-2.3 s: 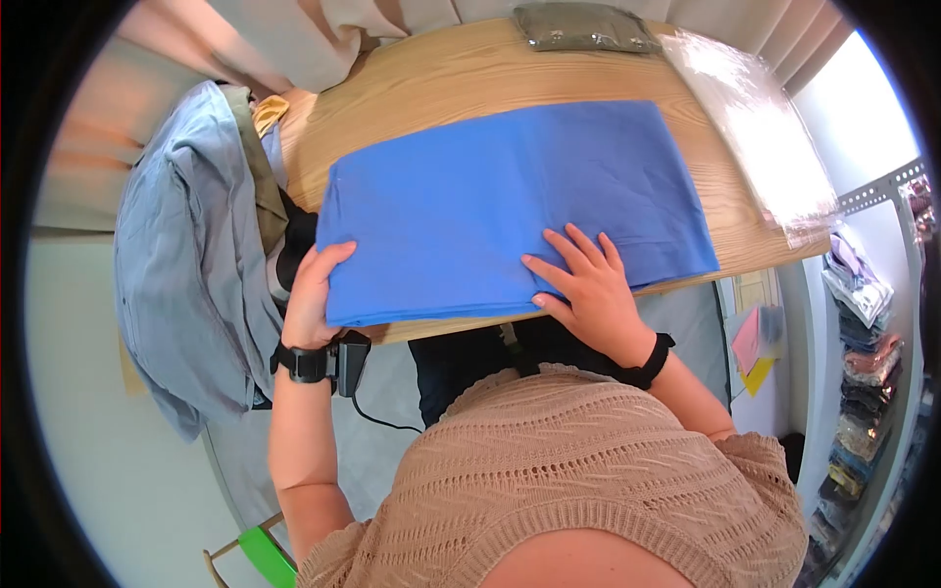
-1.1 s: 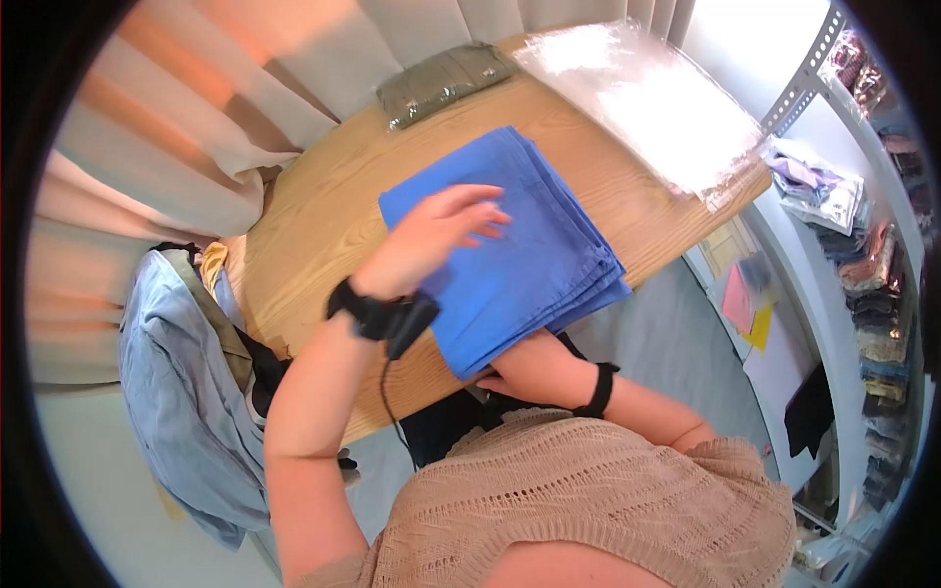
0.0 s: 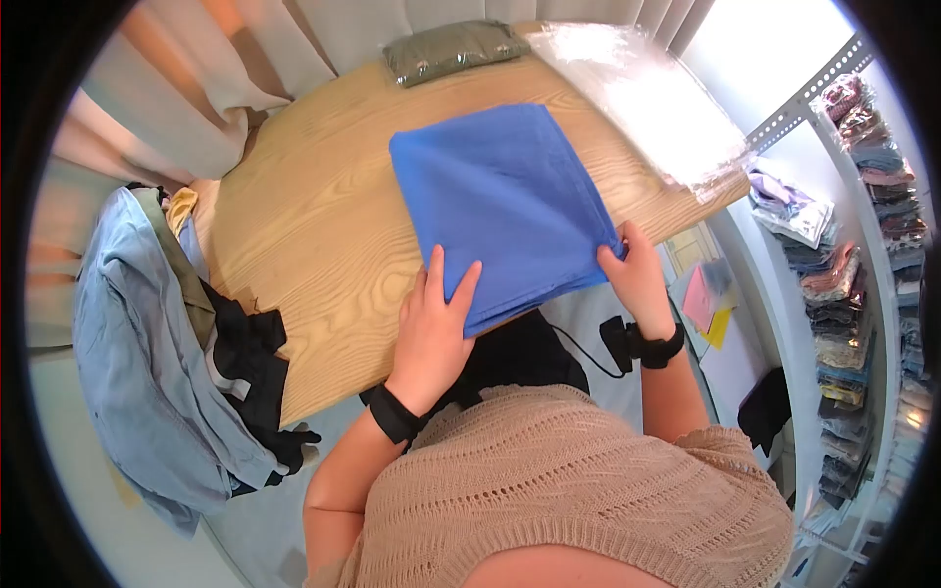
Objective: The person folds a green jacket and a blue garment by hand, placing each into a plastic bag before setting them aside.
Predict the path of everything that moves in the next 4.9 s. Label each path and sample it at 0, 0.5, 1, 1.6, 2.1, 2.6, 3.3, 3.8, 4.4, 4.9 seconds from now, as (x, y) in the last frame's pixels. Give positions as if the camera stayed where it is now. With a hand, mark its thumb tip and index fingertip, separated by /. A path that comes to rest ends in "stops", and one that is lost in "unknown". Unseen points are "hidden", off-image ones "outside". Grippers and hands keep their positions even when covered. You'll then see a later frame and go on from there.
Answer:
blue garment: (503, 213) (502, 209) (508, 208) (503, 213) (500, 204) (484, 203) (484, 203) (484, 203) (488, 216) (537, 250)
clear plastic bag: hidden hidden hidden hidden hidden (650, 84) (555, 71) (334, 178) (312, 223) (289, 256)
left hand: (458, 329)/(473, 267) (458, 331)/(481, 273) (457, 330)/(482, 275) (443, 226)/(427, 172) (416, 238)/(414, 207) (407, 244)/(405, 215) (437, 217)/(404, 149) (332, 246)/(318, 214) (254, 287)/(242, 254) (363, 353)/(355, 293)
right hand: (606, 244)/(619, 245) (540, 141)/(519, 112) (540, 120)/(540, 109) (560, 243)/(542, 194) (595, 137)/(593, 110) (648, 118)/(653, 122) (522, 70)/(504, 71) (389, 248)/(370, 232) (557, 190)/(572, 180) (617, 260)/(593, 240)

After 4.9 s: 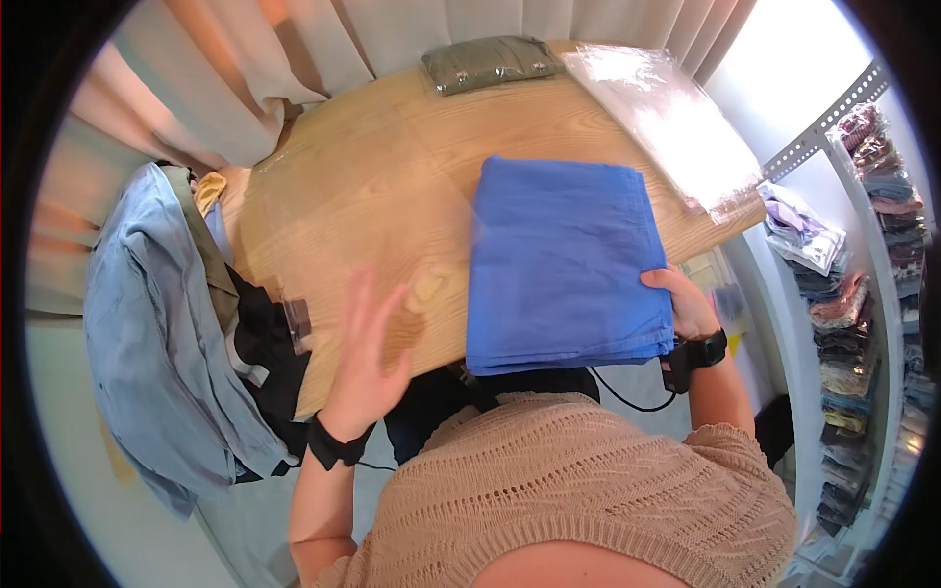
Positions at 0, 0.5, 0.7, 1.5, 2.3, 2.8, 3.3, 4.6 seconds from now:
blue garment: (566, 262) (639, 323) (577, 321) (572, 257) (568, 243) (570, 242) (569, 246) (565, 264)
clear plastic bag: (353, 228) (353, 228) (353, 228) (353, 228) (353, 228) (353, 228) (353, 228) (354, 255)
left hand: (396, 347)/(395, 287) (528, 377)/(551, 333) (459, 350)/(431, 286) (446, 221)/(449, 172) (524, 281)/(504, 259) (533, 294)/(506, 240) (510, 275)/(494, 235) (364, 341)/(360, 299)
right hand: (642, 275)/(620, 256) (747, 304)/(751, 259) (711, 289)/(711, 235) (704, 205)/(677, 180) (650, 287)/(647, 281) (657, 288)/(643, 280) (642, 270)/(647, 208) (599, 286)/(585, 257)

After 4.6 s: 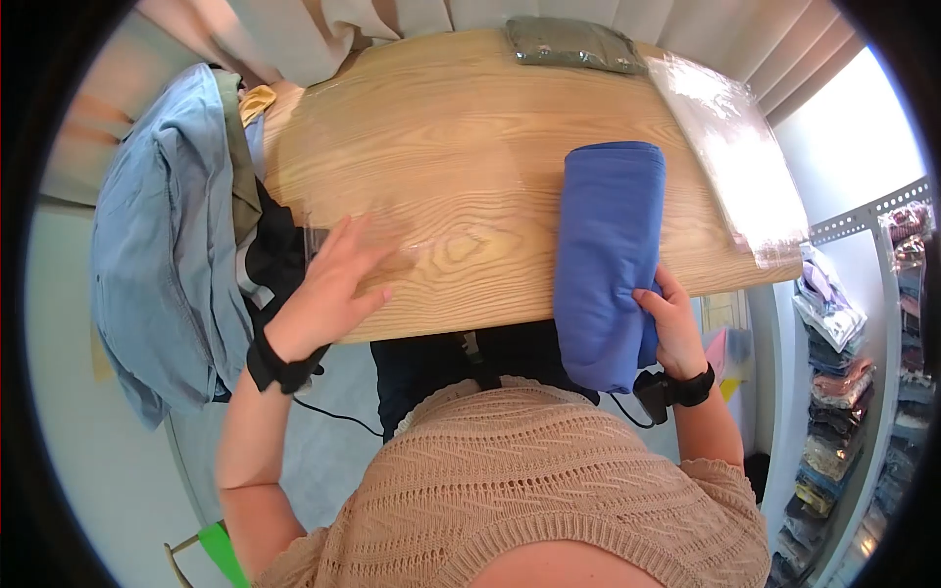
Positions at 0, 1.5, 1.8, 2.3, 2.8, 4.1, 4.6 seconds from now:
blue garment: (606, 262) (517, 274) (520, 261) (523, 261) (536, 250) (456, 247) (459, 249)
clear plastic bag: (404, 191) (418, 180) (418, 175) (420, 170) (410, 167) hidden hidden
left hand: (384, 286)/(391, 241) (397, 230)/(415, 153) (394, 236)/(416, 155) (387, 230)/(405, 156) (402, 246)/(423, 180) (359, 319)/(348, 266) (397, 324)/(406, 293)
right hand: (636, 294)/(629, 261) (576, 320)/(547, 279) (572, 299)/(545, 259) (592, 306)/(560, 263) (606, 302)/(578, 254) (589, 252)/(572, 210) (586, 282)/(590, 228)

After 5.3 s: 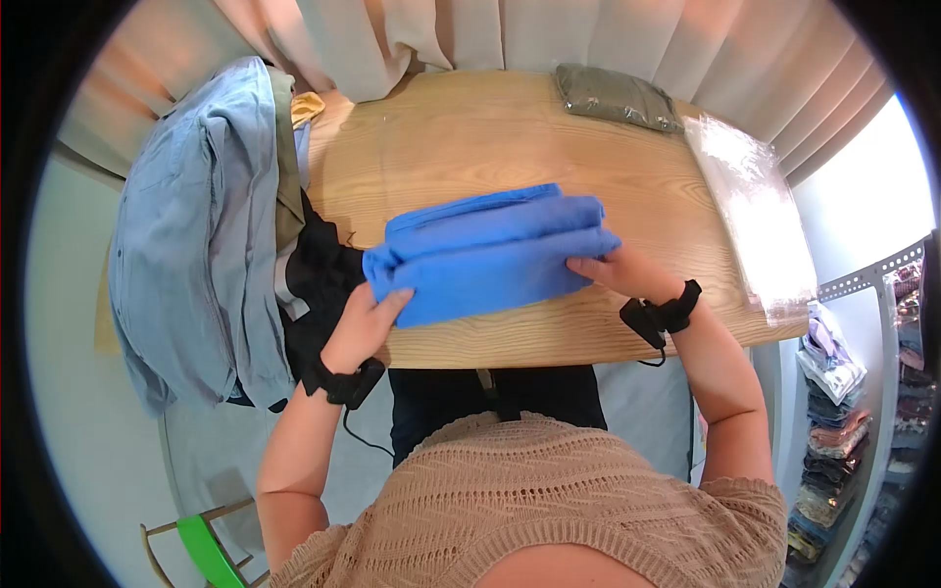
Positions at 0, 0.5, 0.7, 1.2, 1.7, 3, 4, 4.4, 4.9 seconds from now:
blue garment: (488, 257) (480, 246) (480, 244) (482, 202) (539, 274) (610, 320) (530, 305) (523, 244) (510, 214)
clear plastic bag: (470, 169) (470, 169) (470, 169) (470, 169) (470, 169) (473, 224) (475, 185) (455, 189) (463, 197)
left hand: (410, 294)/(413, 279) (414, 235)/(405, 235) (411, 241)/(408, 240) (425, 273)/(394, 235) (523, 365)/(519, 295) (446, 294)/(458, 252) (446, 299)/(461, 240) (461, 322)/(476, 257) (492, 331)/(519, 278)
right hand: (568, 272)/(553, 247) (551, 225)/(563, 247) (550, 226)/(563, 246) (622, 244)/(611, 227) (591, 271)/(551, 264) (646, 323)/(622, 309) (552, 280)/(523, 289) (547, 226)/(532, 231) (546, 198)/(540, 195)

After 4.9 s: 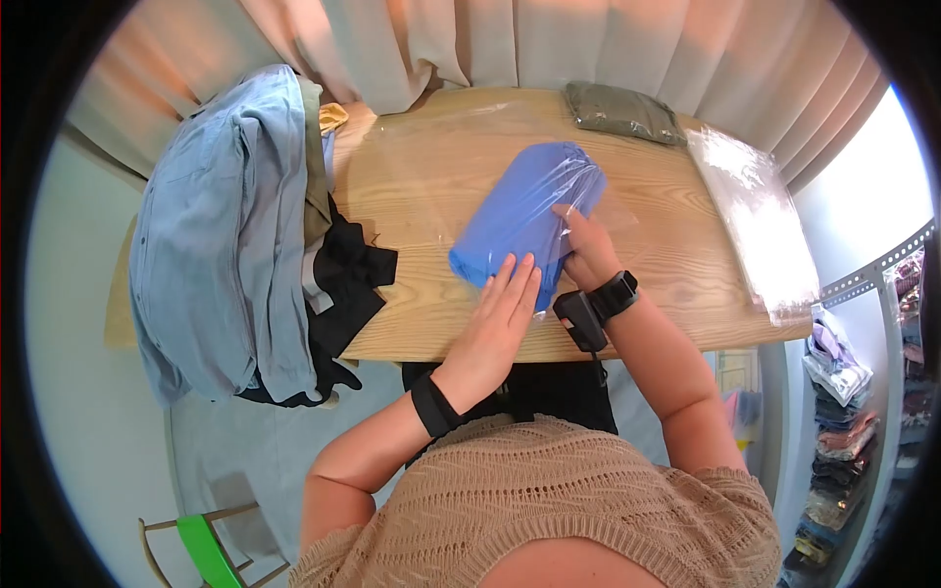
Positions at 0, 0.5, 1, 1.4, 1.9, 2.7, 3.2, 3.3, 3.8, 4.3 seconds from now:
blue garment: (526, 218) (497, 203) (485, 213) (461, 168) (448, 154) (441, 157) (457, 159) (456, 159) (480, 207) (481, 212)
clear plastic bag: (485, 198) (468, 200) (479, 214) (474, 203) (467, 207) (459, 222) (472, 218) (474, 221) (496, 290) (497, 268)
left hand: (511, 321)/(537, 270) (482, 324)/(518, 272) (504, 353)/(492, 304) (504, 373)/(498, 320) (495, 373)/(501, 323) (346, 236)/(363, 260) (399, 227)/(395, 253) (396, 230)/(389, 255) (387, 306)/(396, 257) (412, 307)/(425, 295)
right hand: (560, 202)/(553, 200) (529, 197)/(518, 192) (497, 218)/(488, 215) (466, 171)/(460, 170) (458, 145)/(452, 148) (606, 165)/(600, 184) (542, 170)/(549, 186) (553, 173)/(560, 184) (619, 253)/(608, 195) (596, 281)/(570, 265)

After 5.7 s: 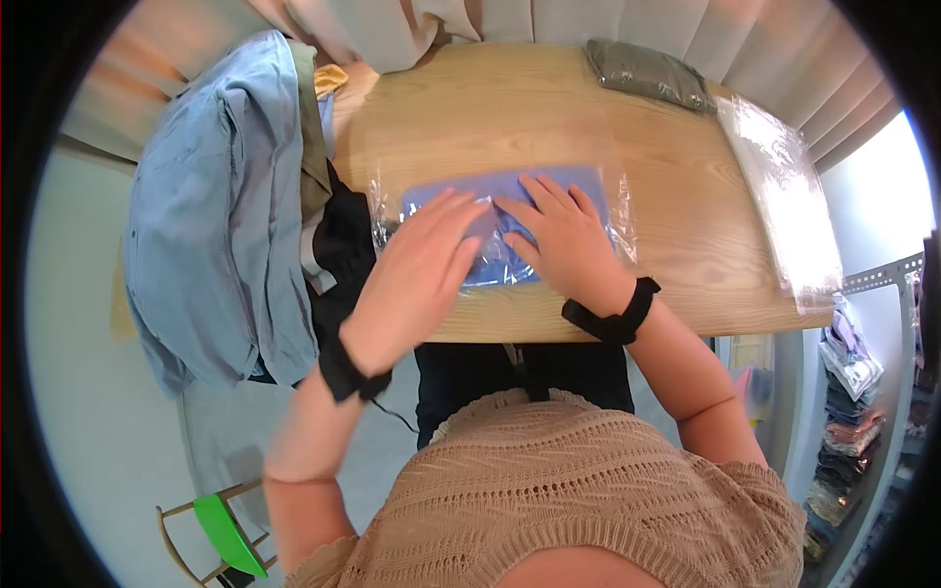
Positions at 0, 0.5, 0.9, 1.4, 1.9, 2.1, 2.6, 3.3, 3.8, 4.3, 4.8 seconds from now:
blue garment: (500, 228) (501, 225) (501, 225) (502, 225) (508, 226) (513, 226) (494, 203) (531, 199) (536, 195) (539, 200) (650, 102)
clear plastic bag: (500, 220) (500, 215) (503, 214) (506, 213) (510, 214) (517, 227) (495, 204) (531, 209) (541, 211) (544, 212) (650, 111)

